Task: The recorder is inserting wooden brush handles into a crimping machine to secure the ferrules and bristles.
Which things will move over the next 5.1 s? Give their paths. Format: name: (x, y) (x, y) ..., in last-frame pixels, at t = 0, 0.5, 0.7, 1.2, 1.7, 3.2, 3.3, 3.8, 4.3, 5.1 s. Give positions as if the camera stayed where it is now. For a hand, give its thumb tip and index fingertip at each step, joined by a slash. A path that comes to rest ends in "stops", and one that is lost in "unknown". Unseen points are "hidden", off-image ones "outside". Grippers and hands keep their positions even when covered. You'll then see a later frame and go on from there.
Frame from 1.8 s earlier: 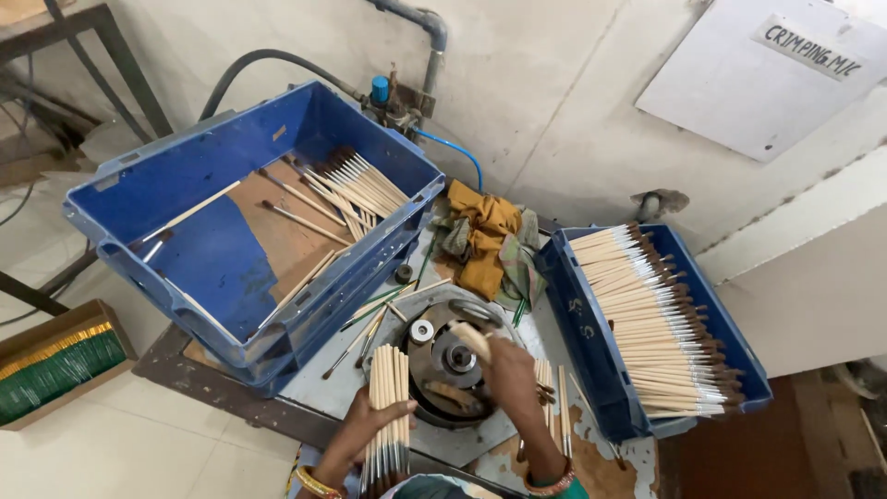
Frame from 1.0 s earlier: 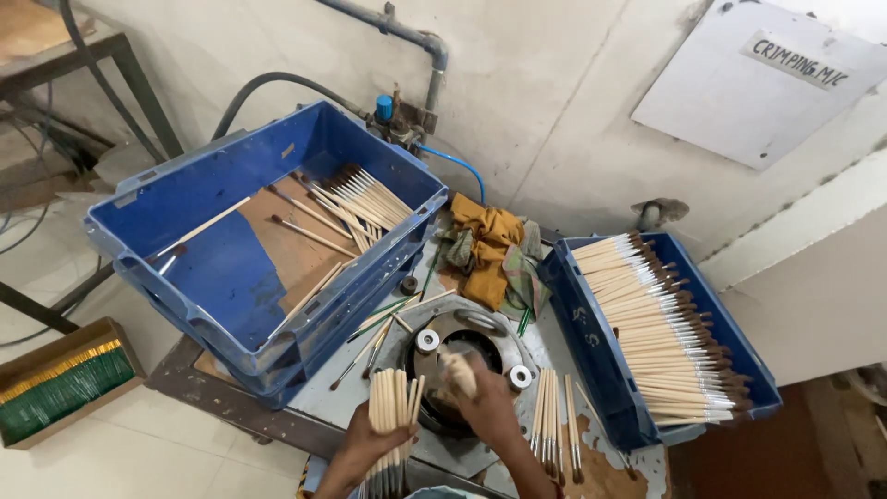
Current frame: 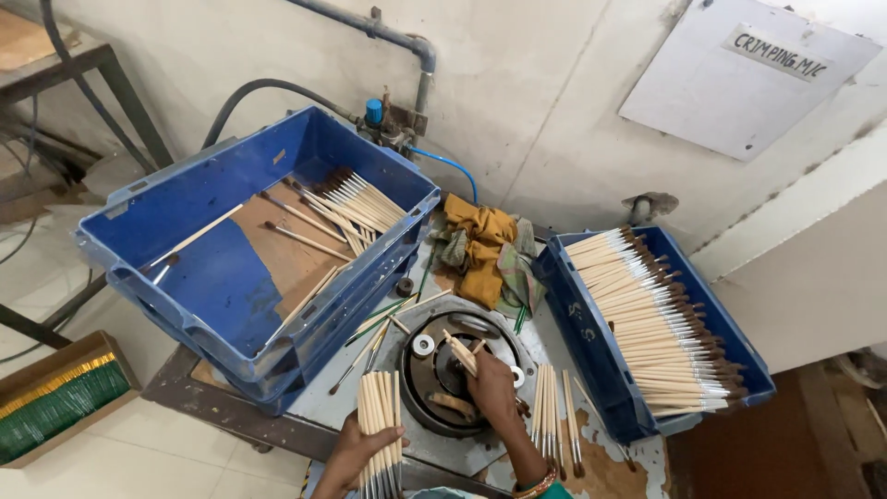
small bunch of wooden paintbrushes: (474, 366) (490, 354) (477, 369) (475, 368) (485, 355) (666, 365) hidden hidden hidden hidden
small bunch of wooden paintbrushes: hidden hidden hidden hidden hidden hidden hidden (490, 373) (473, 354) (448, 397)
left hand: (400, 428)/(392, 414) (408, 414)/(400, 404) (400, 412)/(391, 405) (401, 425)/(390, 412) (410, 415)/(403, 404) (393, 433)/(389, 428) (401, 436)/(397, 431) (408, 427)/(404, 413) (405, 422)/(403, 419) (415, 442)/(412, 412)
right hand: (469, 367)/(476, 353) (470, 369)/(475, 349) (476, 372)/(477, 345) (469, 368)/(476, 354) (476, 370)/(478, 354) (633, 364)/(629, 355) (634, 360)/(629, 352) (496, 372)/(495, 373) (466, 358)/(469, 355) (455, 406)/(447, 401)

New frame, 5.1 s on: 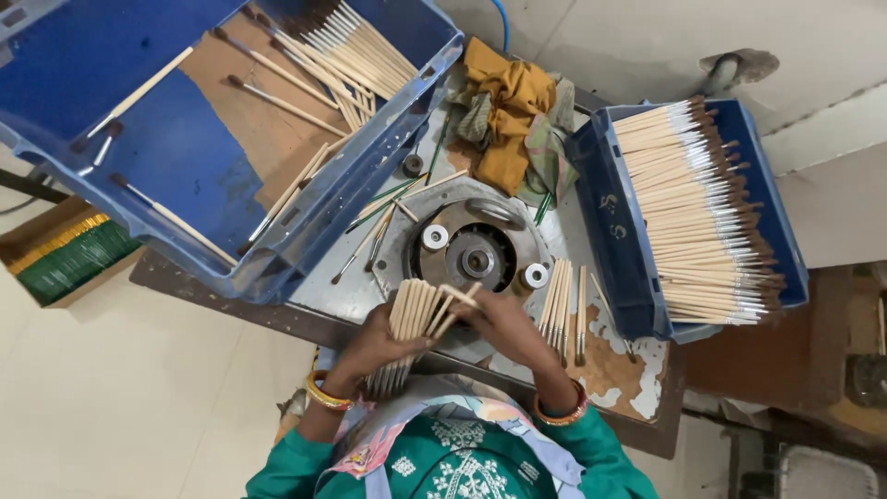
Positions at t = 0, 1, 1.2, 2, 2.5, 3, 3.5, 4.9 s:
small bunch of wooden paintbrushes: (464, 298) (481, 273) (510, 282) (497, 254) (493, 257) (489, 254) (525, 288) (494, 259)
left hand: (427, 339)/(425, 307) (430, 330)/(422, 305) (435, 326)/(430, 302) (418, 317)/(414, 301) (419, 306)/(414, 298) (420, 312)/(418, 304) (432, 324)/(428, 313) (425, 312)/(421, 304)
right hand: (472, 309)/(464, 302) (480, 284)/(475, 279) (493, 289)/(488, 280) (491, 262)/(494, 250) (504, 267)/(501, 248) (489, 263)/(495, 251) (499, 298)/(496, 287) (502, 267)/(501, 248)

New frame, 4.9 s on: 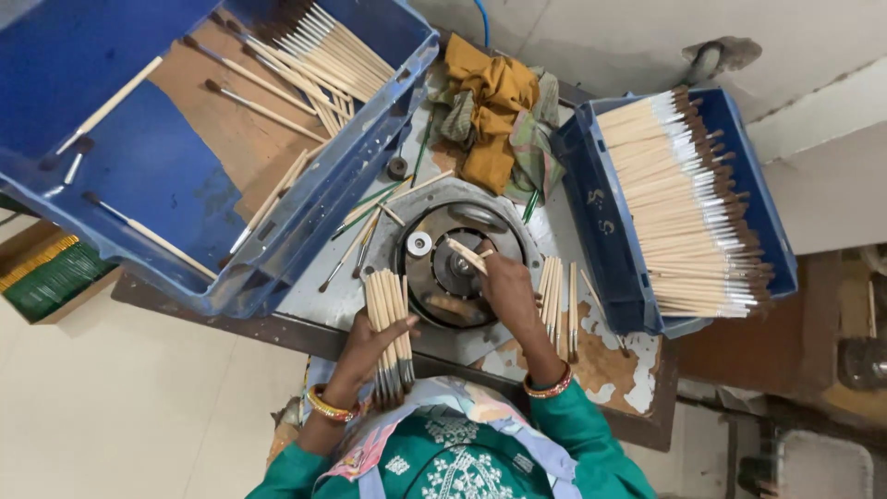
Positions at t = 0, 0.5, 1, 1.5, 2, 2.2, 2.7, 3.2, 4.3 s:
small bunch of wooden paintbrushes: (478, 262) (471, 260) (522, 275) (471, 265) (440, 324) (517, 271) (470, 263) (443, 320) (467, 292)
left hand: (410, 319)/(406, 310) (401, 318)/(397, 312) (408, 321)/(406, 308) (400, 320)/(397, 311) (415, 339)/(412, 318) (409, 324)/(404, 315) (398, 319)/(396, 313) (412, 331)/(408, 316) (408, 332)/(406, 319)
right hand: (486, 269)/(484, 250) (474, 268)/(476, 254) (491, 288)/(488, 275) (474, 268)/(480, 253) (442, 328)/(437, 299) (494, 279)/(491, 265) (474, 269)/(480, 251) (439, 325)/(440, 301) (460, 299)/(470, 272)

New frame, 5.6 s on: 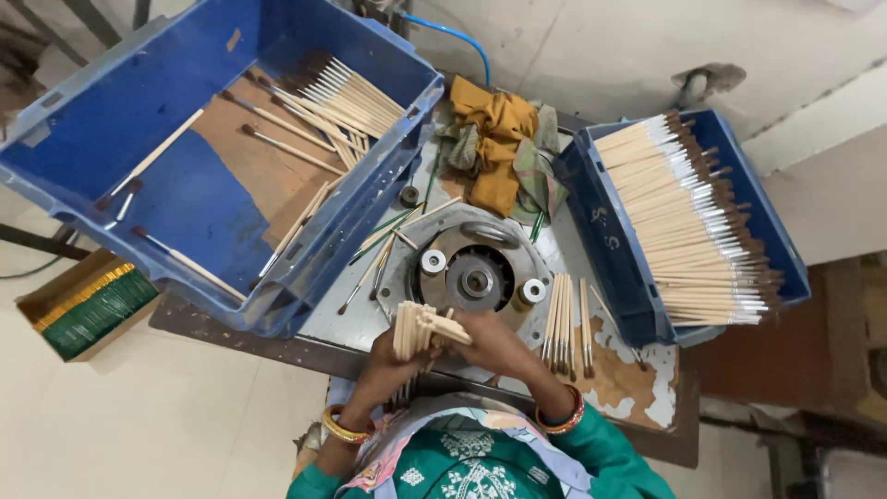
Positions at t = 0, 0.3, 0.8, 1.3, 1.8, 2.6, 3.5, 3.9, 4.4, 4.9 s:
small bunch of wooden paintbrushes: (455, 331) (495, 282) (484, 289) (474, 328) (490, 286) (507, 300) (472, 310) (507, 287) (488, 294) (479, 322)
left hand: (431, 351)/(428, 335) (422, 338)/(418, 333) (411, 341)/(405, 332) (424, 353)/(420, 339) (410, 346)/(409, 342) (421, 346)/(416, 335) (419, 349)/(412, 337) (425, 343)/(420, 338) (417, 344)/(410, 336) (427, 350)/(423, 334)
right hand: (444, 335)/(450, 317) (504, 288)/(502, 266) (484, 290)/(490, 268) (461, 335)/(468, 317) (488, 294)/(492, 263) (482, 313)/(491, 286) (472, 313)/(478, 291) (500, 292)/(503, 268) (482, 298)/(492, 268) (468, 331)/(474, 307)

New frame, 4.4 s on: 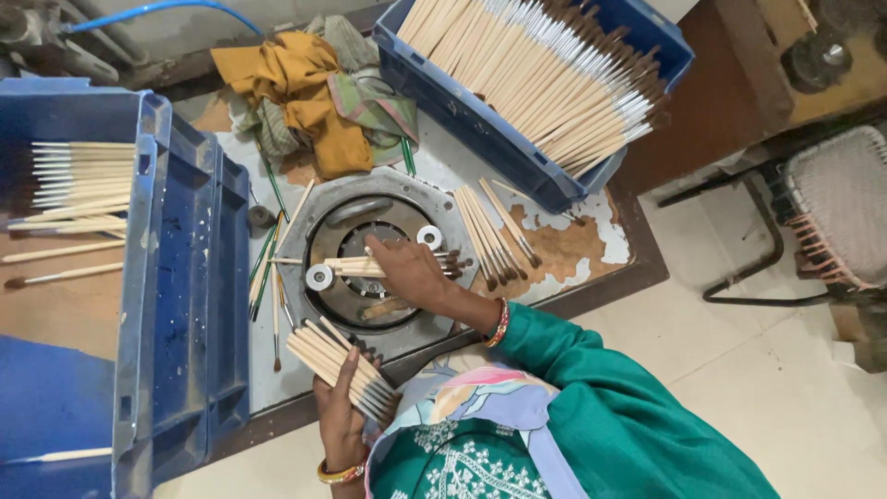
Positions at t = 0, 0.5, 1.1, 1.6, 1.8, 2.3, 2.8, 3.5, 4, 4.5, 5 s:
large bundle of wooden paintbrushes: (344, 370) (344, 372) (342, 364) (333, 372) (334, 372) (339, 360) (333, 381) (336, 377) (325, 374) (328, 380) (333, 376)
small bunch of wooden paintbrushes: (385, 266) (378, 315) (390, 262) (420, 194) (492, 35) (496, 47) hidden hidden hidden hidden hidden
small bunch of wooden paintbrushes: hidden hidden hidden hidden hidden hidden hidden (370, 311) (366, 250) (369, 250) (382, 256)
left hand: (353, 355)/(346, 348) (362, 357)/(352, 342) (361, 355)/(356, 348) (347, 362)/(343, 354) (348, 363)/(345, 353) (351, 355)/(348, 345) (348, 372)/(349, 361) (364, 374)/(356, 362) (344, 362)/(336, 354) (345, 370)/(341, 359) (349, 364)/(344, 356)
right hand: (383, 273)/(371, 242) (374, 331)/(363, 306) (386, 267)/(367, 238) (422, 195)/(406, 175) (473, 62)/(467, 38) (478, 56)/(470, 50) (470, 103)/(455, 94) (374, 303)/(373, 301) (375, 261)/(367, 243) (378, 268)/(371, 251) (380, 274)/(380, 263)

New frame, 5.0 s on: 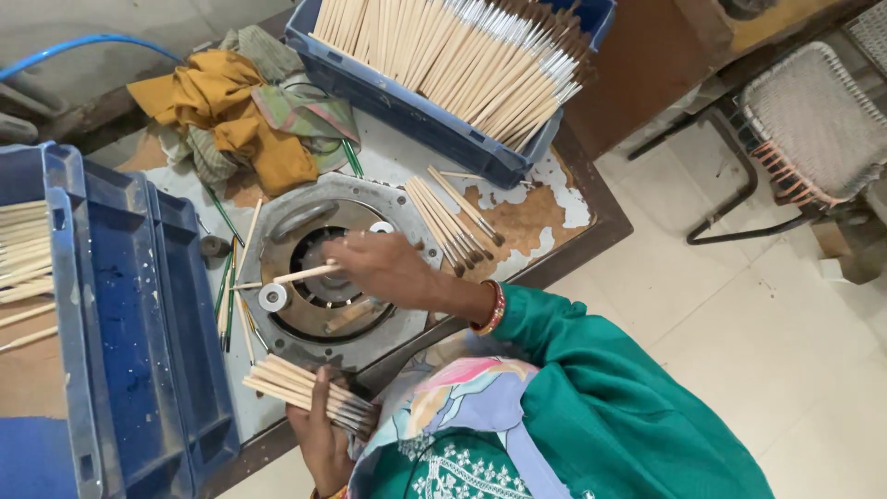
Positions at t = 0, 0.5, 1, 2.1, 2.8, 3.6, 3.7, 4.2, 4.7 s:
small bunch of wooden paintbrushes: (330, 269) (325, 278) (321, 359) (317, 368) (328, 279) (329, 280) (331, 273) (334, 284) (325, 354)
right hand: (331, 287)/(329, 276) (333, 276)/(330, 267) (330, 366)/(325, 347) (329, 365)/(311, 351) (338, 274)/(327, 263) (329, 295)/(329, 274) (338, 278)/(326, 259) (344, 279)/(330, 269) (330, 363)/(322, 341)

